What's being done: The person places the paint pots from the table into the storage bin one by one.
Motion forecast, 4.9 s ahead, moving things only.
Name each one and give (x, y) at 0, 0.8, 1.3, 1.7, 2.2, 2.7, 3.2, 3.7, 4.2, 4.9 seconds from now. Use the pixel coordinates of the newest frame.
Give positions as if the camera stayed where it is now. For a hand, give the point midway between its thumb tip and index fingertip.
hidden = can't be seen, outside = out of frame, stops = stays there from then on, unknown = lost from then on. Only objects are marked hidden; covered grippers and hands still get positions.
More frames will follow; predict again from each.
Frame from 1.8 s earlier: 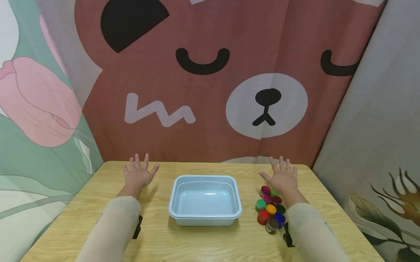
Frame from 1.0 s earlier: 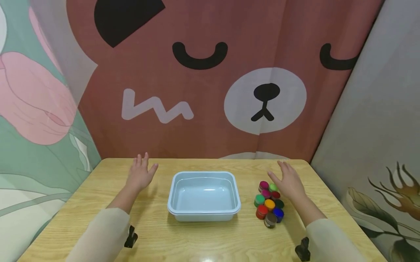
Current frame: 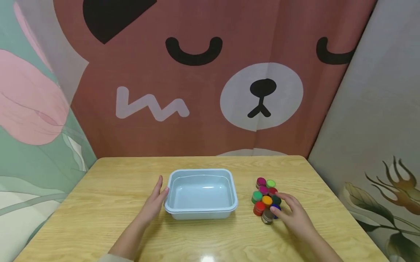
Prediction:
brown paint pot: (268, 216) (268, 216) (268, 216) (270, 214) (267, 202) (248, 186) (227, 177) (210, 175) (196, 177) (185, 184)
left hand: (166, 182) (170, 189) stops
right hand: (275, 200) (269, 214) (268, 218) (270, 214) (266, 199) (248, 183) (227, 175) (209, 175) (195, 178) (183, 186)

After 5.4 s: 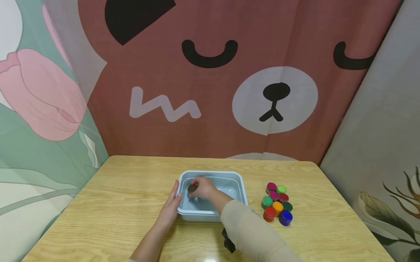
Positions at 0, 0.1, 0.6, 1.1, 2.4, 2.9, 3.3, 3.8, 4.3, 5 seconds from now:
right hand: (191, 192) (191, 192) (192, 189) (199, 183) (249, 174) (269, 187) (282, 199) (290, 211) (288, 216) (285, 216)

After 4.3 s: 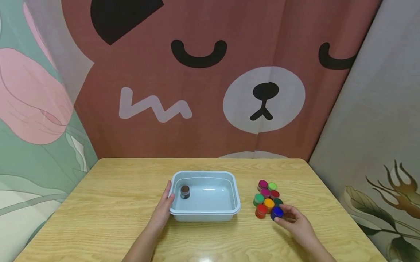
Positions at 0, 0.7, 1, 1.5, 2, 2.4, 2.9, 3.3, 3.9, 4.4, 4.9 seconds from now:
blue paint pot: (277, 214) (277, 214) (277, 214) (278, 210) (270, 199) (255, 189) (240, 180) (226, 176) (209, 174) (199, 177) (195, 182)
right hand: (279, 212) (276, 213) (277, 213) (277, 206) (269, 196) (256, 186) (240, 177) (225, 173) (209, 172) (199, 176) (194, 183)

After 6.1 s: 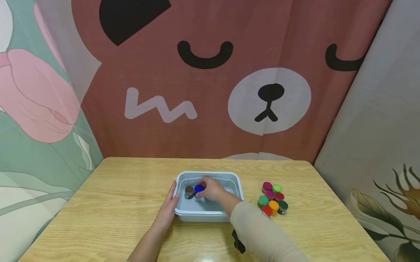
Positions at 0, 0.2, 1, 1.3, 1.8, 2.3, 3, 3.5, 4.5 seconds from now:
right hand: (198, 191) (199, 190) (212, 177) (224, 173) (250, 176) (273, 185) (286, 197) (285, 202) (284, 205)

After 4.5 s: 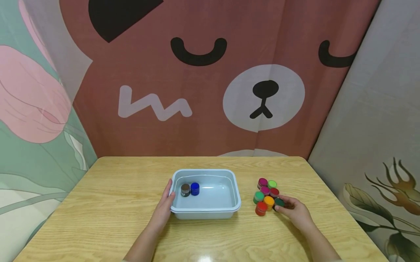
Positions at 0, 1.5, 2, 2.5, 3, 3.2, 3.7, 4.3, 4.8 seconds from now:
dark green paint pot: (279, 204) (264, 185) (243, 176) (226, 174) (212, 175) (209, 176) (204, 181) (204, 185) (204, 187)
right hand: (279, 201) (264, 181) (242, 174) (225, 172) (210, 173) (207, 174) (202, 180) (202, 185) (203, 188)

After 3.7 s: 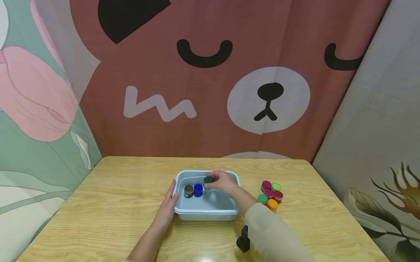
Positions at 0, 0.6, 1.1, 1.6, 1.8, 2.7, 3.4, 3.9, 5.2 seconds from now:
right hand: (206, 181) (206, 187) (206, 189) (205, 190) (205, 189) (209, 181) (228, 176) (248, 176) (274, 200)

